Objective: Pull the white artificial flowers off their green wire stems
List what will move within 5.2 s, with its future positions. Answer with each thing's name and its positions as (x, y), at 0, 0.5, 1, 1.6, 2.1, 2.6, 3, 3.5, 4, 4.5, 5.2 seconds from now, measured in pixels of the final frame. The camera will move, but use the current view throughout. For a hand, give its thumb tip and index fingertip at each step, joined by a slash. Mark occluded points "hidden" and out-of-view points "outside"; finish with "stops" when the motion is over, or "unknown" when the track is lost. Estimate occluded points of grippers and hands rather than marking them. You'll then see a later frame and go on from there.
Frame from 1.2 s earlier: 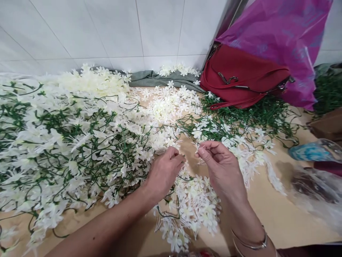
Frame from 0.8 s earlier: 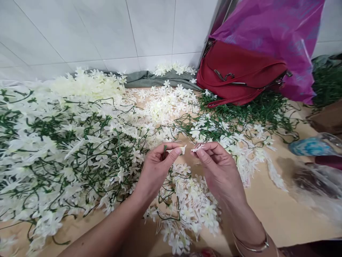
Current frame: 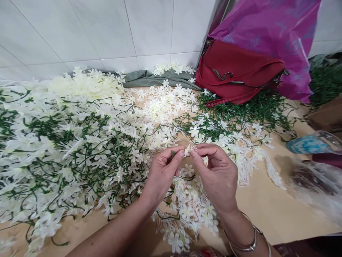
white artificial flower: (189, 150) (185, 152) (185, 151) (178, 148) (182, 150) (182, 151) (183, 151) (183, 149) (183, 150) (177, 146) (183, 152)
left hand: (186, 151)/(188, 149) (184, 152)/(188, 151) (185, 152)/(184, 152) (178, 147)/(177, 150) (181, 150)/(180, 155) (181, 150)/(179, 147) (181, 150)/(182, 150) (184, 152)/(181, 152) (184, 151)/(182, 152) (178, 147)/(175, 149) (181, 154)/(183, 151)
right hand: (192, 153)/(195, 155) (189, 155)/(190, 157) (187, 152)/(190, 154) (201, 145)/(204, 143) (186, 153)/(185, 155) (186, 153)/(185, 154) (185, 153)/(190, 146) (185, 151)/(192, 145) (184, 153)/(189, 147) (195, 148)/(199, 145) (187, 153)/(185, 155)

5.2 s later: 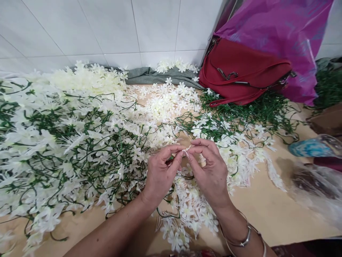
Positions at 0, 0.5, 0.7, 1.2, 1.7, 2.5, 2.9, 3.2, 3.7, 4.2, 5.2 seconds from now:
green wire stem with branches: (171, 171) (172, 171) (173, 170) (174, 166) (176, 166) (177, 170) (177, 170) (177, 170) (178, 170) (177, 169) (170, 170)
white artificial flower: (186, 151) (188, 154) (190, 153) (195, 150) (195, 151) (193, 153) (190, 155) (189, 155) (184, 144) (174, 150) (169, 141)
left hand: (183, 153)/(185, 150) (184, 156)/(188, 153) (186, 158)/(189, 155) (165, 146)/(181, 144) (184, 152)/(188, 151) (186, 158)/(192, 155) (185, 157)/(189, 157) (185, 158)/(190, 157) (180, 151)/(182, 151) (178, 149)/(181, 150) (168, 142)/(164, 148)
right hand: (190, 152)/(187, 154) (193, 153)/(189, 154) (192, 153)/(190, 155) (195, 149)/(200, 149) (196, 152)/(197, 149) (193, 154)/(193, 153) (190, 156)/(191, 155) (190, 156)/(191, 157) (198, 151)/(199, 151) (192, 156)/(194, 159) (190, 145)/(189, 150)

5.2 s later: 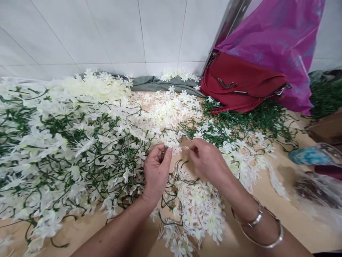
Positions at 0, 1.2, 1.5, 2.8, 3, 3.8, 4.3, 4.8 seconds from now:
green wire stem with branches: (174, 175) (176, 178) (174, 177) (173, 184) (177, 180) (169, 181) (159, 179) (164, 179)
white artificial flower: (173, 146) (182, 151) (188, 151) (189, 164) (191, 167) (195, 170) (199, 157) (192, 162)
left hand: (172, 148)/(168, 154) (182, 155)/(181, 158) (176, 148)/(182, 150) (179, 137)/(182, 141) (186, 159)/(196, 146) (183, 161)/(187, 159) (179, 155)/(179, 156) (181, 160)/(184, 159)
right hand: (193, 151)/(192, 156) (186, 152)/(186, 152) (187, 150)/(189, 152) (188, 162)/(187, 161) (189, 164)/(189, 165) (193, 169)/(193, 168) (197, 158)/(200, 156) (192, 161)/(193, 163)

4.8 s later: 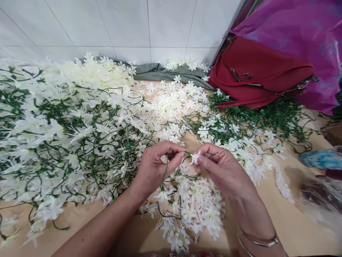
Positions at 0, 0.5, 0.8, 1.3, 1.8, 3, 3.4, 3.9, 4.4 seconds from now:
green wire stem with branches: (165, 173) (166, 176) (167, 175) (168, 175) (169, 175) (165, 199) (169, 191) (169, 184) (169, 185)
white artificial flower: (195, 158) (192, 157) (189, 156) (188, 155) (188, 155) hidden hidden hidden hidden
white artificial flower: hidden hidden hidden hidden hidden hidden (180, 157) (175, 146) (181, 151)
left hand: (183, 155)/(186, 154) (186, 158)/(187, 158) (185, 157)/(186, 161) (185, 157)/(185, 161) (184, 155)/(185, 160) (118, 117)/(132, 80) (185, 150)/(185, 144) (176, 146)/(178, 144) (181, 150)/(180, 151)
right hand: (196, 156)/(196, 159) (190, 156)/(192, 158) (186, 155)/(189, 159) (185, 154)/(188, 158) (186, 153)/(189, 157) (188, 146)/(183, 148) (187, 160)/(183, 162) (193, 155)/(190, 160) (193, 158)/(191, 163)

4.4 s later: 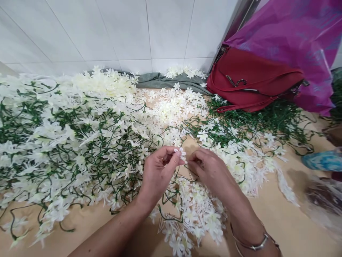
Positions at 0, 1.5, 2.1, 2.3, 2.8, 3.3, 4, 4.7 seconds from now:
green wire stem with branches: (170, 186) (170, 186) (170, 188) (169, 187) (169, 188) (179, 189) (173, 194) (175, 187)
white artificial flower: (181, 153) (179, 152) (179, 154) (178, 153) (176, 151) (195, 171) hidden hidden
white artificial flower: hidden (192, 156) (190, 154) (194, 159) (216, 146) (227, 141) (236, 141) (231, 142)
left hand: (180, 153)/(180, 154) (179, 152)/(180, 153) (184, 157)/(185, 152) (181, 155)/(183, 151) (177, 151)/(178, 145) (194, 170)/(201, 168) (188, 144)/(192, 143) (198, 145)/(199, 143)
right hand: (194, 161)/(191, 166) (193, 156)/(195, 151) (191, 158)/(196, 157) (193, 158)/(200, 158) (212, 147)/(216, 141) (227, 141)/(231, 139) (235, 142)/(241, 140) (228, 143)/(232, 142)

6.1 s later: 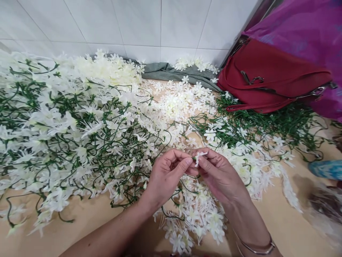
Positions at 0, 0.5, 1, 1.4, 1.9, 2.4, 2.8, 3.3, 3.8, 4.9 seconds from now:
white artificial flower: (199, 157) (192, 157) (192, 157) (189, 157) (191, 154) (197, 150) (201, 149) (190, 153) stops
left hand: (194, 158)/(191, 163) (191, 158)/(188, 163) (190, 156)/(187, 164) (188, 156)/(186, 163) (190, 155)/(187, 162) (181, 153)/(179, 160) (185, 157)/(191, 149) (186, 156)/(184, 158) (187, 154)/(182, 149) (189, 154)/(186, 154)
right hand: (198, 156)/(197, 157) (190, 157)/(190, 157) (191, 158)/(193, 158) (188, 158)/(191, 160) (194, 156)/(193, 152) (202, 148)/(200, 144) (201, 150)/(202, 147) (196, 156)/(196, 158) (201, 156)/(200, 160) (192, 158)/(195, 163)

